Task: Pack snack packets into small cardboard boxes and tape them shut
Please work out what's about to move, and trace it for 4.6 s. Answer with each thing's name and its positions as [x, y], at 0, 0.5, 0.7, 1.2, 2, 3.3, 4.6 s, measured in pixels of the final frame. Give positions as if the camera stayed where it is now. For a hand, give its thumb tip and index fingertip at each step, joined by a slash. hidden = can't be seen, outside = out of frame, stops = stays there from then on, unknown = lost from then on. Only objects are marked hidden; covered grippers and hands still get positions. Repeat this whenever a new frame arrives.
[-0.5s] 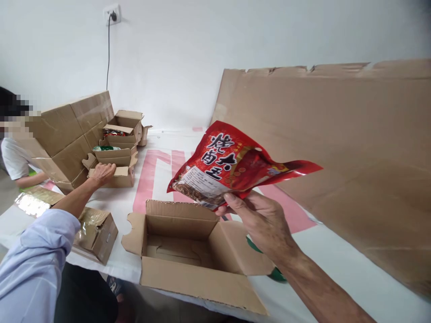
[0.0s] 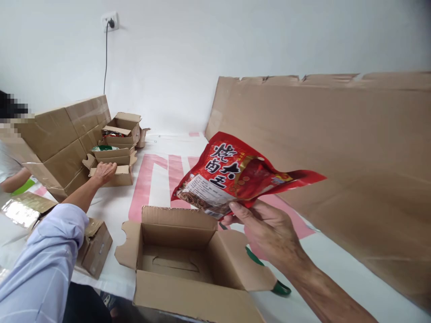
red snack packet: [229, 177] [224, 176] [221, 176] [207, 176] [125, 171] [111, 175] hidden
small open cardboard box: [113, 168] [117, 162] [119, 161] [119, 159] [121, 155] stops
open cardboard box with notched flaps: [185, 265] [185, 265] [185, 265] [185, 265] [185, 265] [183, 250] [108, 174]
left hand: [112, 169]/[114, 169] [115, 164]/[117, 164] [116, 163]/[119, 163] [117, 166]/[120, 160] [122, 154]/[127, 156] [117, 161]/[118, 157] [106, 185]/[107, 181]
right hand: [230, 203]/[228, 213] [224, 199]/[225, 209] [225, 197]/[226, 209] [212, 191]/[212, 201] [136, 178]/[134, 181] [179, 214]/[194, 216] [189, 242]/[183, 241]

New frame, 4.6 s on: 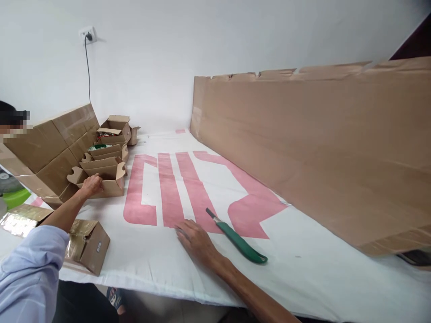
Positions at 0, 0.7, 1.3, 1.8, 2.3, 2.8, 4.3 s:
green utility knife: [237, 240] [237, 240] [237, 240] [234, 246] [235, 245] [238, 248] [176, 228]
small cardboard box with shiny tape: [85, 245] [85, 245] [85, 245] [85, 245] [79, 239] [117, 233] [153, 240]
left hand: [101, 190]/[101, 186] [104, 181]/[103, 178] [93, 192]/[93, 181] [43, 226]/[45, 222] [56, 227]/[61, 223] [97, 226]/[95, 222] [113, 247]/[117, 240]
right hand: [180, 232]/[175, 232] [180, 231]/[175, 232] [199, 237]/[193, 236] [237, 252]/[235, 242] [241, 253]/[242, 243] [245, 257]/[245, 245] [186, 232]/[186, 227]

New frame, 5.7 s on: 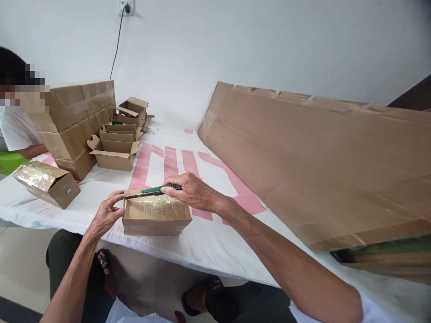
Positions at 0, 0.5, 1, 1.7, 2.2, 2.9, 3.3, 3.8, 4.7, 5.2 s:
green utility knife: [156, 190] [153, 189] [155, 188] [169, 193] [215, 201] [223, 211] [216, 213] [237, 222] stops
small cardboard box with shiny tape: [156, 213] [156, 212] [157, 212] [160, 213] [163, 214] [166, 213] [167, 210] [150, 203] [158, 209] [162, 206]
left hand: [129, 208]/[133, 198] [128, 208]/[132, 197] [128, 207]/[132, 197] [130, 206]/[132, 200] [132, 205]/[134, 197] [134, 207]/[142, 189] [133, 206]/[143, 184] [125, 199]/[126, 180] [141, 216]/[132, 178] [143, 213]/[135, 177]
right hand: [163, 189]/[165, 198] [154, 185]/[169, 194] [153, 186]/[168, 192] [165, 188]/[179, 196] [211, 196]/[225, 205] [226, 216]/[221, 213] [214, 216]/[211, 213] [171, 203]/[171, 198] [174, 231]/[175, 215] [172, 218]/[174, 208]

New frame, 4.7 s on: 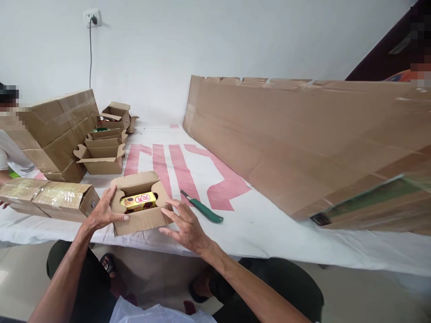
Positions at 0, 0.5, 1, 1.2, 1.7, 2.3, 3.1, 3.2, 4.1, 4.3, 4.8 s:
small cardboard box with shiny tape: [140, 208] [144, 204] [147, 205] [146, 208] [148, 209] [149, 208] [150, 202] stops
yellow snack box: [139, 201] [139, 201] [143, 199] [143, 200] [145, 195] [145, 189] [139, 185] [135, 180] [136, 161] stops
left hand: [127, 217]/[118, 183] [129, 214]/[120, 182] [132, 217]/[122, 180] [132, 215]/[122, 183] [133, 215]/[125, 182] [117, 200]/[119, 185] [140, 181]/[140, 170] [137, 172]/[135, 163] [129, 171]/[119, 164] [132, 172]/[124, 166] [126, 169]/[123, 166]
right hand: [160, 226]/[159, 211] [159, 215]/[158, 205] [155, 203]/[150, 192] [156, 204]/[151, 196] [153, 192]/[149, 187] [157, 176]/[155, 172] [138, 162]/[138, 157] [138, 154]/[139, 147] [157, 156]/[149, 160] [157, 157]/[146, 157] [154, 156]/[146, 149]

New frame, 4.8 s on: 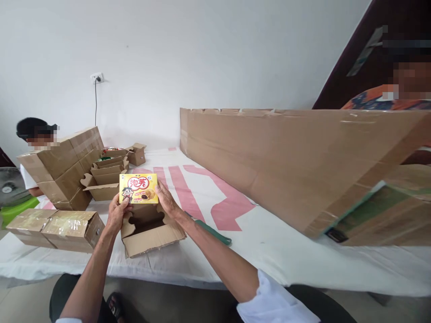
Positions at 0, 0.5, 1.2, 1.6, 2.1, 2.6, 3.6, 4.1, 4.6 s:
small cardboard box with shiny tape: [150, 229] [150, 229] [150, 229] [150, 229] [150, 229] [150, 229] [150, 229] [148, 218] [154, 212]
yellow snack box: [139, 188] [134, 181] [134, 182] [134, 178] [133, 170] [134, 164] [141, 189] [112, 195] [110, 197]
left hand: [130, 197]/[128, 194] [128, 190]/[126, 189] [129, 192]/[126, 190] [128, 189]/[126, 185] [124, 183]/[125, 178] [122, 178]/[126, 172] [132, 197]/[134, 184] [107, 195]/[108, 191] [106, 195]/[106, 194]
right hand: [154, 184]/[147, 177] [147, 180]/[146, 173] [147, 183]/[146, 176] [148, 179]/[147, 174] [148, 173]/[147, 167] [151, 167]/[149, 161] [150, 194]/[147, 185] [149, 201]/[147, 197] [155, 203]/[153, 190]

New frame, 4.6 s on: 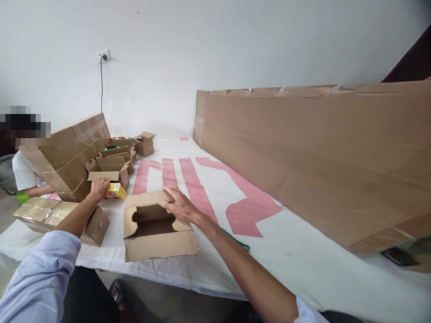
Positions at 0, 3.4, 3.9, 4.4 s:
small cardboard box with shiny tape: [158, 227] [155, 221] [136, 194] [112, 180]
yellow snack box: [113, 191] [113, 173] stops
left hand: [109, 190]/[109, 188] [137, 184]/[132, 188] [127, 207]/[129, 206] [107, 192]/[106, 189]
right hand: [160, 203]/[159, 188] [186, 205]/[175, 204] [184, 220]/[181, 223] [184, 219]/[181, 222]

